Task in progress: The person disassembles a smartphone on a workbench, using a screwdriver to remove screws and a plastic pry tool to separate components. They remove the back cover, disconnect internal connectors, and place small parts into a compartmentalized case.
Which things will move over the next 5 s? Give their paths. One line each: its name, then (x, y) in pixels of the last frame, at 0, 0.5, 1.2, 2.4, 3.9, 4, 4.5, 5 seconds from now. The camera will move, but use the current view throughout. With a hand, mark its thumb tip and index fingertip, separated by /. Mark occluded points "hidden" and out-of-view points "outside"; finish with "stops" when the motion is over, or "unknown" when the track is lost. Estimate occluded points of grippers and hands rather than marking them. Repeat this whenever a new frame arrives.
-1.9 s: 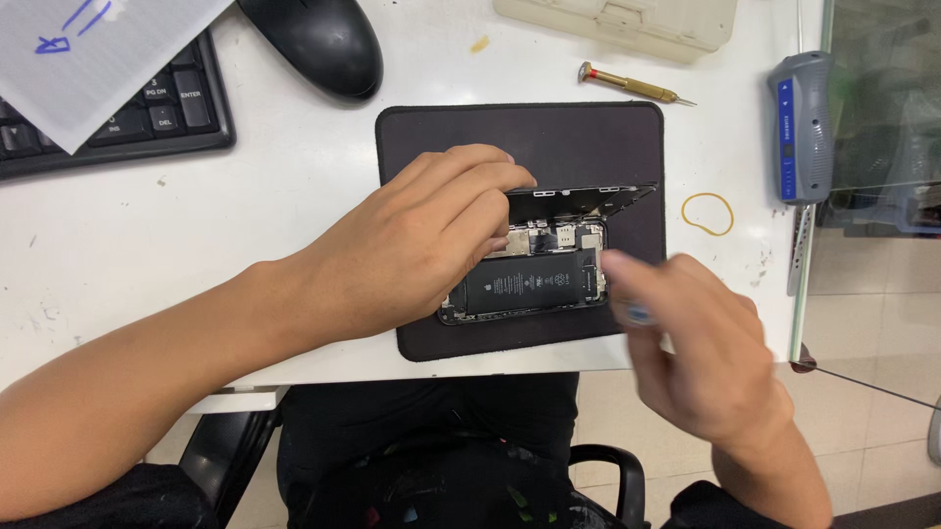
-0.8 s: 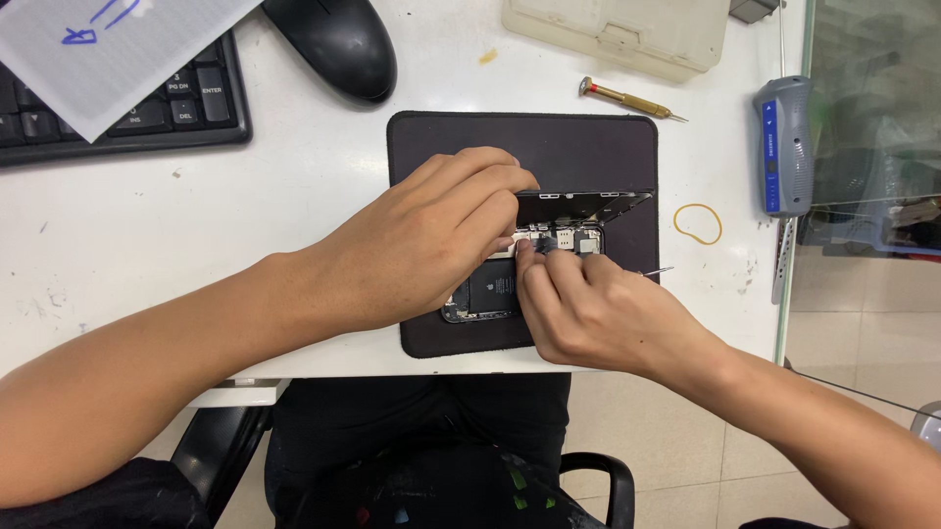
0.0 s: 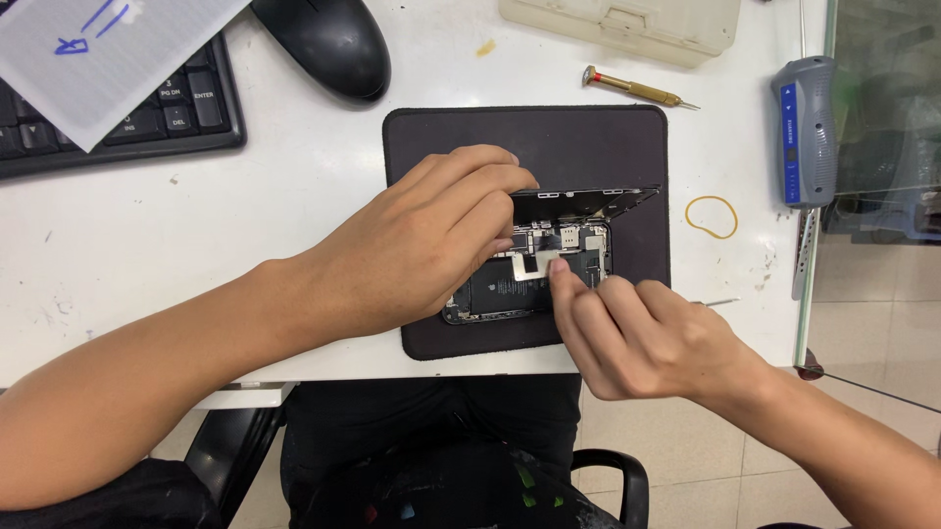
small metal connector bracket: (534, 264) (633, 268) hidden hidden hidden hidden hidden hidden
gold precision screwdriver with red collar: (713, 303) (798, 328) (570, 276) (612, 257) (632, 217) (630, 226) (636, 234) (636, 233)
left hand: (509, 250)/(499, 233) (513, 244)/(506, 228) (514, 250)/(504, 231) (513, 270)/(497, 245) (519, 255)/(543, 211) (527, 257)/(540, 224) outside outside
right hand: (591, 270)/(570, 256) (699, 309)/(655, 271) (544, 282)/(575, 228) (616, 249)/(652, 200) (625, 203)/(636, 191) (620, 209)/(636, 195) (627, 217)/(650, 196) (635, 215)/(662, 194)

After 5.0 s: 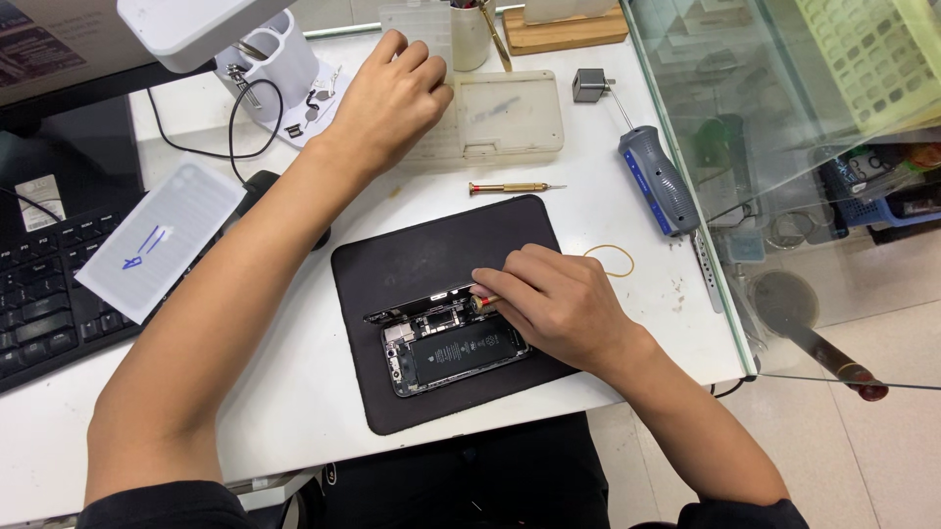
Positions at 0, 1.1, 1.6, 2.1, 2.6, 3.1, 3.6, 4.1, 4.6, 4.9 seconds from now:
smartphone display panel: (438, 303) (438, 302) (428, 299) (424, 301) (423, 295) (437, 272) (455, 281) (450, 291) stops
small metal connector bracket: hidden hidden hidden hidden hidden hidden (550, 303) (562, 161) (402, 88) (417, 95)
gold precision screwdriver with red collar: (484, 303) (485, 303) (480, 301) (480, 302) (481, 304) (488, 293) (576, 297) (615, 142) (424, 66) (430, 75)
left hand: (421, 102)/(422, 99) (423, 92)/(418, 95) (415, 98)/(424, 96) (391, 153)/(397, 150) (373, 262)/(366, 252) (387, 289)/(410, 280) (394, 302)/(410, 288) (399, 314)/(411, 300) stops
right hand: (483, 291)/(484, 272) (481, 287)/(482, 270) (472, 287)/(473, 271) (485, 289)/(464, 268) (494, 291)/(463, 260) (492, 283)/(475, 245) (556, 315)/(560, 278) (569, 174)/(582, 165) (400, 84)/(405, 74) (416, 90)/(415, 78)

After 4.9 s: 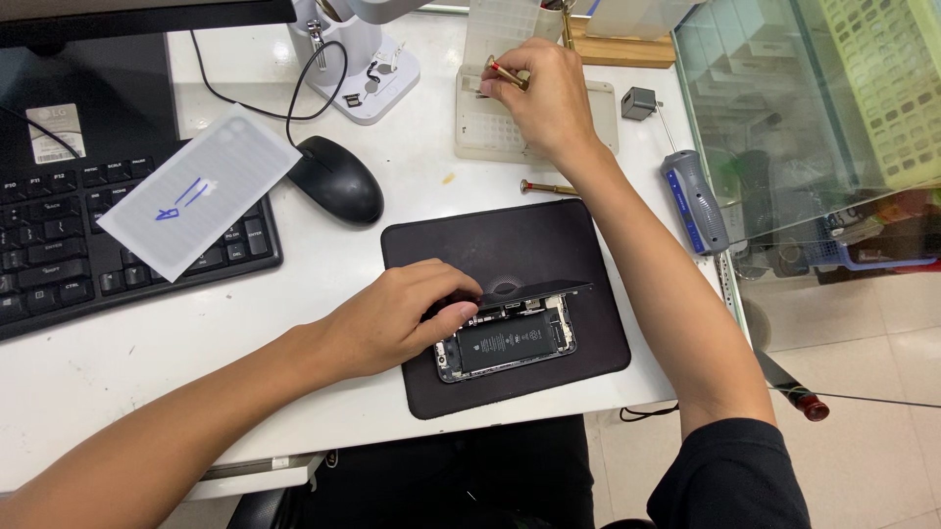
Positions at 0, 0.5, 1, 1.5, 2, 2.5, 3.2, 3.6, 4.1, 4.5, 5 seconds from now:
smartphone display panel: (518, 295) (515, 292) (504, 279) (496, 282) (489, 282) (489, 283) (498, 277) (492, 278) stops
gold precision screwdriver with red collar: (507, 73) (607, 125) (586, 345) (514, 330) (491, 322) (495, 347) (510, 353) (510, 329) (469, 329) (467, 333) (496, 338)
left hand: (470, 310)/(473, 296) (464, 304)/(470, 295) (461, 287)/(466, 287) (460, 293)/(464, 287) (457, 293)/(461, 288) (454, 290)/(460, 290) stops
right hand: (489, 86)/(490, 74) (580, 121)/(583, 111) (542, 341)/(536, 328) (493, 309)/(499, 295) (493, 317)/(499, 309) (492, 325)/(498, 307) (499, 323)/(500, 306) (492, 310)/(499, 303) (488, 314)/(494, 315) (493, 314)/(494, 317) (482, 326)/(480, 313)

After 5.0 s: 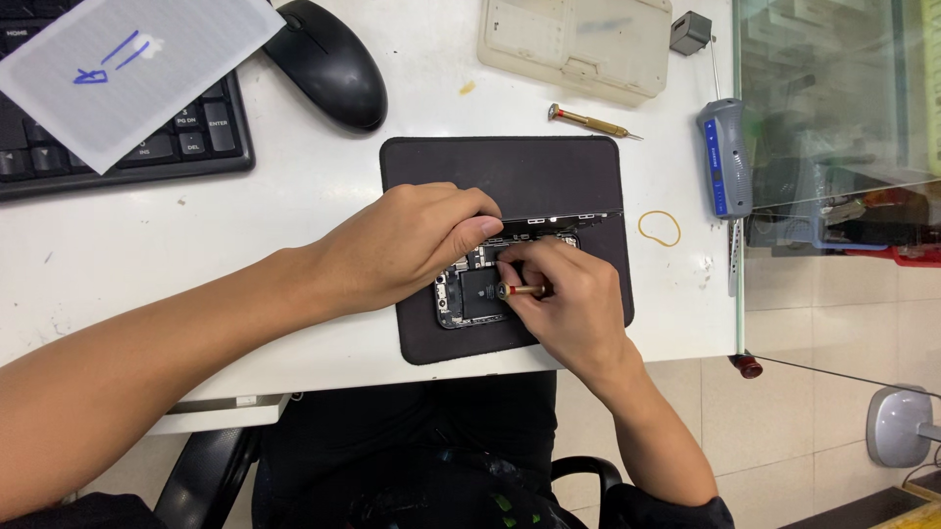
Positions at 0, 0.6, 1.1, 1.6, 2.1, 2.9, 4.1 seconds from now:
smartphone display panel: (532, 225) (533, 221) (532, 220) (530, 220) (534, 218) (527, 222) (436, 113)
gold precision screwdriver with red collar: (522, 289) (512, 287) (505, 284) (504, 284) (506, 283) (657, 280) (663, 261)
left hand: (495, 229)/(490, 230) (494, 229)/(488, 230) (493, 225)/(489, 229) (492, 225)/(489, 226) (495, 225)/(489, 226) (493, 245)/(488, 224) (382, 121)/(404, 132)
right hand: (506, 274)/(509, 260) (503, 284)/(511, 264) (500, 278)/(513, 265) (500, 277)/(515, 264) (499, 278)/(514, 266) (650, 221)/(652, 214) (650, 214)/(650, 214)

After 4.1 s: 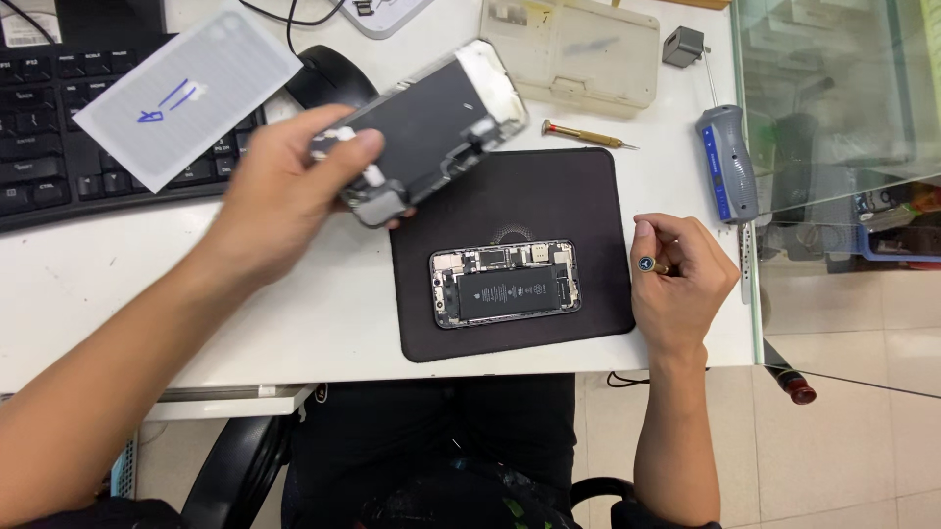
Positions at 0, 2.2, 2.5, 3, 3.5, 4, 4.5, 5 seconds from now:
opened smartphone body with battery: (504, 284) (504, 284) (503, 281) (519, 295) (522, 289) (536, 284) (519, 289) (532, 275)
gold precision screwdriver with red collar: (659, 267) (650, 238) (631, 233) (633, 235) (644, 242) stops
left hand: (371, 142)/(396, 151) (202, 122)/(147, 21) (450, 351)/(452, 223) (451, 339)/(501, 246) (444, 319)/(506, 233) (466, 352)/(488, 235) (447, 357)/(456, 244) (462, 341)/(480, 230)
right hand: (644, 221)/(644, 221) (632, 225)/(636, 216) (624, 233)/(629, 217) (631, 241)/(636, 223) (633, 239)/(640, 223) (630, 242)/(638, 227) (737, 255)/(748, 236) (618, 201)/(616, 175)

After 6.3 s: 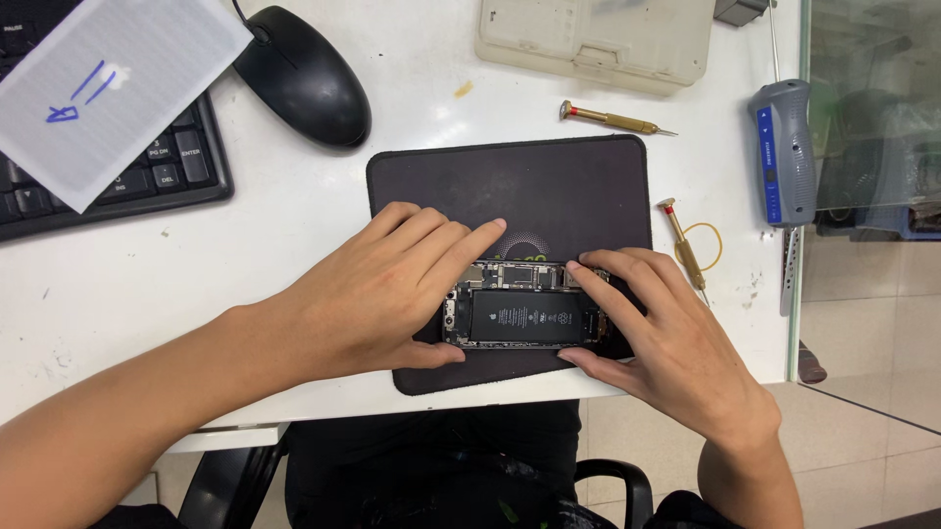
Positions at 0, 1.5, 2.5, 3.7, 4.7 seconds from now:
opened smartphone body with battery: (526, 304) (880, 417) (880, 417) (544, 284) (505, 277)
brass precision screwdriver with dark cap: hidden hidden hidden (926, 512) (555, 235)
left hand: (453, 367)/(492, 228) (727, 475)/(757, 440) (736, 503)/(758, 473) (472, 346)/(465, 226) (468, 360)/(465, 237)
right hand: (562, 361)/(570, 265) (747, 302)/(743, 292) (711, 260)/(715, 258) outside (521, 249)/(568, 187)

